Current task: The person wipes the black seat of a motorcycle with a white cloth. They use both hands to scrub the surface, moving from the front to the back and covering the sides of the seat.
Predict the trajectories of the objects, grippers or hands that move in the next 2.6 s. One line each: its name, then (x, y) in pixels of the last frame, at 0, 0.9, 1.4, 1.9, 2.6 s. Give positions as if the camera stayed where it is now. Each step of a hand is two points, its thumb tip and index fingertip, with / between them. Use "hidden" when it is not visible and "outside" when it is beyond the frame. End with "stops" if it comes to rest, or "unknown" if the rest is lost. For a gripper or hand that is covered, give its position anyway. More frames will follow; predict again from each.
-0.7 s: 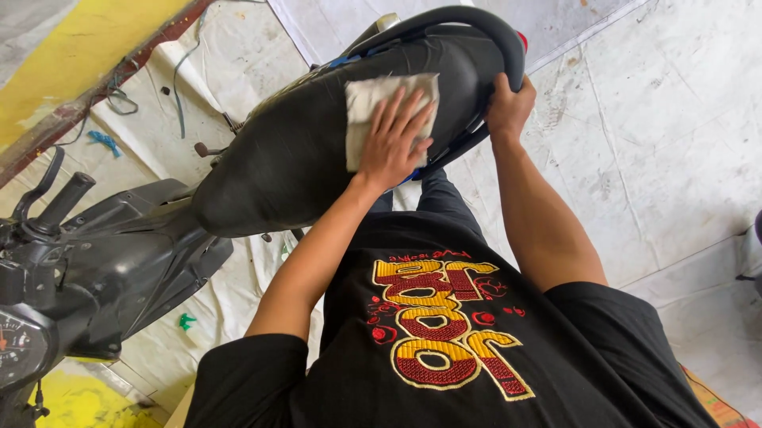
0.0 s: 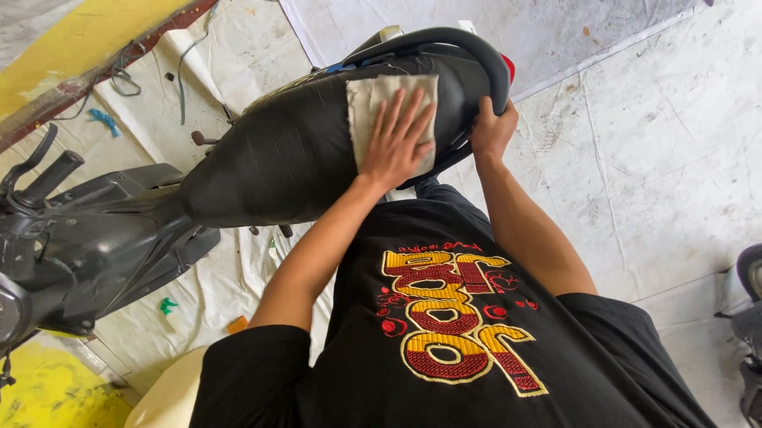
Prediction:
white cloth: (392, 122) (393, 105) (284, 151) (234, 148) (245, 155)
left hand: (430, 140)/(424, 99) (436, 114)/(414, 72) (312, 139)/(278, 118) (244, 118)/(226, 103) (285, 162)/(255, 126)
right hand: (484, 96)/(483, 104) (476, 98)/(476, 106) (480, 95)/(478, 104) (470, 94)/(470, 103) (465, 86)/(467, 94)

